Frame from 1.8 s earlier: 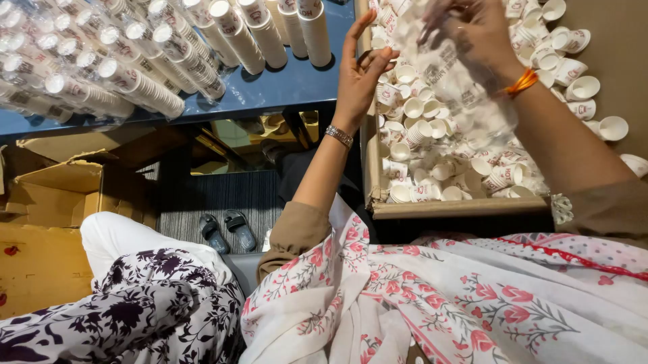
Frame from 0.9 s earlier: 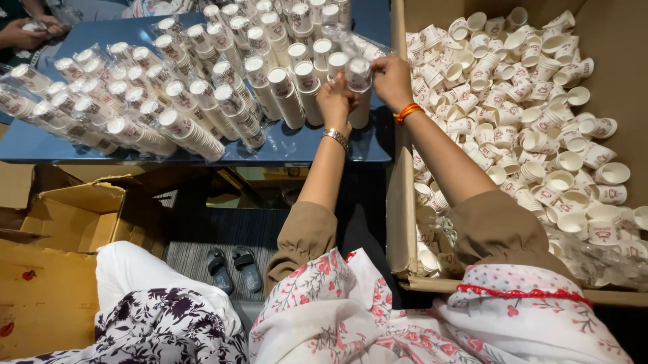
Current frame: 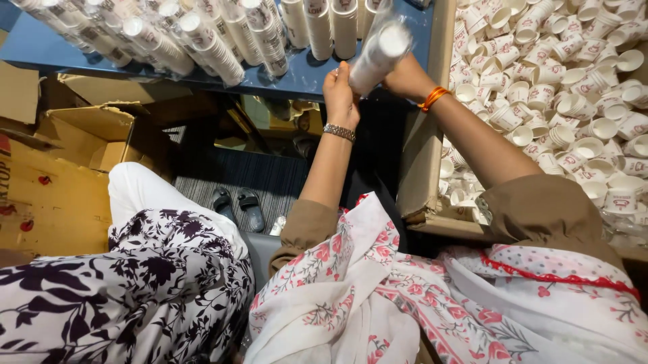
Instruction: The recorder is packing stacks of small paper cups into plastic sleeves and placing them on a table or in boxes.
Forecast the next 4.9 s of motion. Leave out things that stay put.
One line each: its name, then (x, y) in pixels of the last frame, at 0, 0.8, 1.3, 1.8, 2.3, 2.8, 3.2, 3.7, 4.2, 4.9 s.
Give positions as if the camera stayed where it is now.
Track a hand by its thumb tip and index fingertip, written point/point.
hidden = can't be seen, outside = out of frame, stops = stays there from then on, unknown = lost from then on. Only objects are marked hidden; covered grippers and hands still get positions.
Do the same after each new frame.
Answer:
stack of white paper cups: (377, 59) (352, 142) (355, 130) (272, 33) stops
clear plastic sleeve: (379, 56) (357, 145) (360, 129) (272, 33) stops
clear plastic sleeve: hidden hidden hidden hidden hidden hidden hidden (549, 107) (566, 92) (550, 131)
left hand: (341, 62)/(348, 67) (329, 90)/(329, 91) (363, 123)/(356, 90) (297, 53)/(260, 52) (321, 72)/(272, 61) (514, 53)/outside (537, 148)/(567, 119) (553, 101)/(528, 73) (549, 85)/(543, 66) (559, 80)/(543, 91)
right hand: (374, 81)/(369, 58) (336, 97)/(329, 80) (353, 81)/(349, 86) (350, 93)/(344, 89) (349, 104)/(348, 89) (491, 147)/(495, 122) (463, 192)/(455, 173) (546, 127)/(537, 114) (613, 85)/(618, 78) (584, 90)/(591, 84)

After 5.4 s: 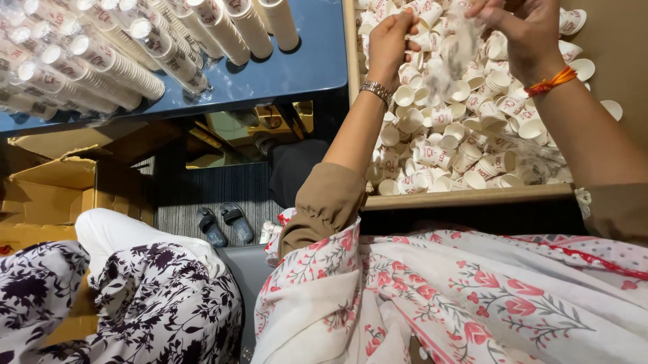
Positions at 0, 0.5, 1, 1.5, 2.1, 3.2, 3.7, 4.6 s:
stack of white paper cups: (279, 22) (279, 22) (279, 22) (279, 22) (295, 10) (276, 69) (279, 89) (284, 110)
clear plastic sleeve: (453, 56) (396, 68) (247, 37) outside outside (268, 58) (281, 89) (286, 114)
left hand: (407, 13)/(414, 25) (378, 32)/outside (254, 36)/(260, 43) outside/(261, 8) (262, 10)/(275, 19) (269, 84)/(273, 96) (229, 74)/(235, 80) (240, 78)/(232, 82)
right hand: (484, 18)/(483, 20) outside/(372, 3) (266, 32)/(262, 22) outside (313, 11)/(317, 15) (293, 76)/(292, 69) (252, 62)/(252, 57) (251, 102)/(242, 73)

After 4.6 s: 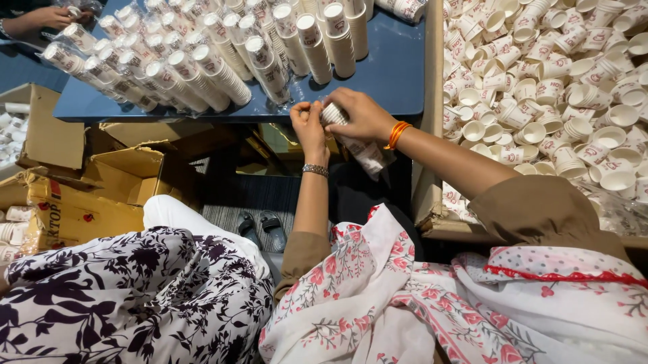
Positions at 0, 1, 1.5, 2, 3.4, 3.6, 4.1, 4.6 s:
stack of white paper cups: (356, 142) (288, 87) (281, 69) stops
clear plastic sleeve: (360, 147) (287, 87) (281, 69) stops
clear plastic sleeve: hidden hidden hidden hidden (498, 162) (454, 155) (403, 155) (364, 126)
left hand: (315, 104)/(306, 107) (308, 101)/(276, 96) (357, 113)/(310, 102) (513, 161)/(528, 129) (452, 111)/(447, 98) (404, 112)/(399, 94) (351, 117)/(351, 110) (307, 76)/(316, 66)
right hand: (330, 131)/(326, 104) (414, 173)/(412, 165) (476, 231)/(473, 228) (488, 211)/(488, 204) (535, 150)/(527, 126) (506, 101)/(481, 84) (357, 118)/(359, 115) (341, 87)/(337, 94)

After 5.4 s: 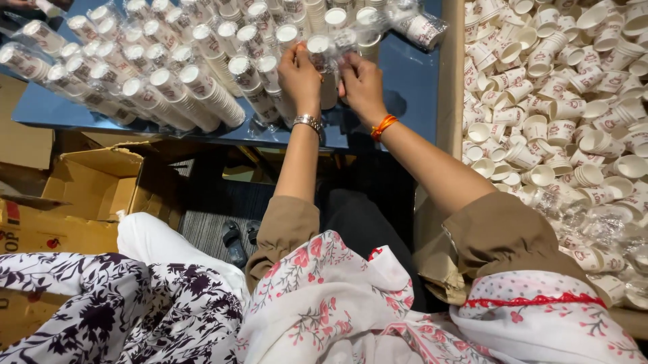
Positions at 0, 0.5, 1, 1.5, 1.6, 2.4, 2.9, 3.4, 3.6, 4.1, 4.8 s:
stack of white paper cups: (323, 71) (323, 71) (323, 71) (323, 71) (323, 71) (323, 71) (336, 85) (343, 86) (361, 130) (345, 155) (287, 99)
clear plastic sleeve: (356, 35) (354, 26) (384, 49) (370, 94) (372, 92) (363, 42) (336, 70) (347, 81) (364, 130) (348, 158) (287, 99)
left hand: (301, 43)/(305, 40) (295, 37)/(298, 24) (295, 29)/(303, 31) (314, 30)/(315, 38) (312, 31)/(313, 42) (308, 43)/(315, 46) (326, 97)/(325, 96) (315, 101)/(318, 104) (309, 97)/(313, 97) (308, 103)/(304, 104) (319, 106)/(286, 105)
right hand: (340, 57)/(336, 68) (348, 46)/(342, 62) (352, 56)/(350, 42) (329, 68)/(332, 58) (333, 69)/(334, 59) (340, 70)/(340, 66) (356, 104)/(352, 94) (342, 101)/(333, 86) (331, 92)/(328, 89) (320, 123)/(319, 119) (329, 111)/(332, 110)

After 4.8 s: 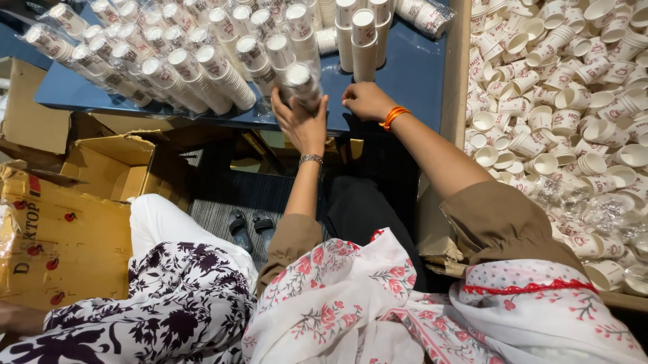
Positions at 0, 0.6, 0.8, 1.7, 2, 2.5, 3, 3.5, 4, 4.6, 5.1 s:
stack of white paper cups: (303, 87) (296, 69) stops
stack of white paper cups: (364, 45) (364, 45) (364, 45) (364, 45) (364, 45) (364, 45) (364, 45) (364, 45) (384, 53) (397, 91) (376, 106)
clear plastic sleeve: (303, 87) (296, 69) stops
clear plastic sleeve: hidden hidden hidden (568, 208) (487, 216) (352, 125) (390, 25) outside (388, 37) (402, 90) (380, 107)
left hand: (332, 96)/(299, 94) (331, 107)/(288, 100) (391, 93)/(359, 60) (529, 152)/(533, 131) (468, 104)/(468, 107) (331, 78)/(362, 70) (361, 14)/(366, 17) (357, 15)/(364, 28) (366, 71)/(365, 81) (353, 69)/(361, 70) (350, 72)/(341, 70)
right hand: (342, 102)/(345, 101) (401, 104)/(403, 96) (516, 141)/(529, 139) (544, 160)/(543, 143) (486, 108)/(492, 99) (378, 63)/(383, 69) (401, 1)/outside (399, 13)/(401, 21) (398, 74)/(399, 74) (361, 70)/(361, 68) (355, 67)/(364, 75)

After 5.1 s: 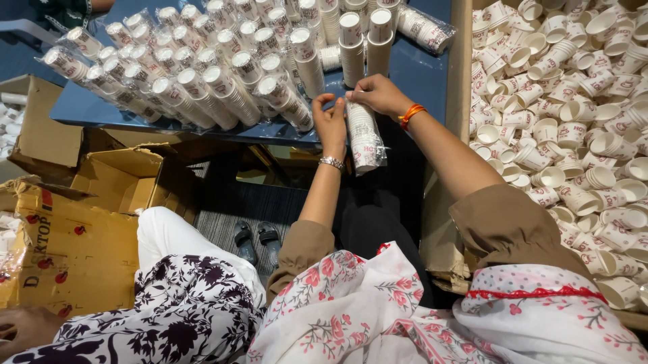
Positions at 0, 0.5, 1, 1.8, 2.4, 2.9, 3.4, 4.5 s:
stack of white paper cups: (363, 134) (361, 117) (333, 101) (290, 99) (293, 101) (320, 97) stops
stack of white paper cups: (351, 49) (351, 49) (351, 49) (349, 55) (362, 83) (396, 90) stops
clear plastic sleeve: (366, 138) (361, 117) (333, 101) (290, 99) (293, 101) (320, 97) stops
left hand: (342, 99)/(334, 97) (356, 125)/(347, 98) (334, 134)/(316, 108) (313, 121)/(287, 117) (313, 123)/(288, 115) (347, 141)/(305, 122) (521, 192)/(537, 166) (492, 203)/(507, 177)
right hand: (346, 95)/(355, 102) (351, 95)/(353, 102) (326, 128)/(327, 94) (341, 59)/(351, 27) (349, 71)/(354, 39) (445, 104)/(443, 73) (546, 260)/(547, 249) (527, 220)/(520, 210)

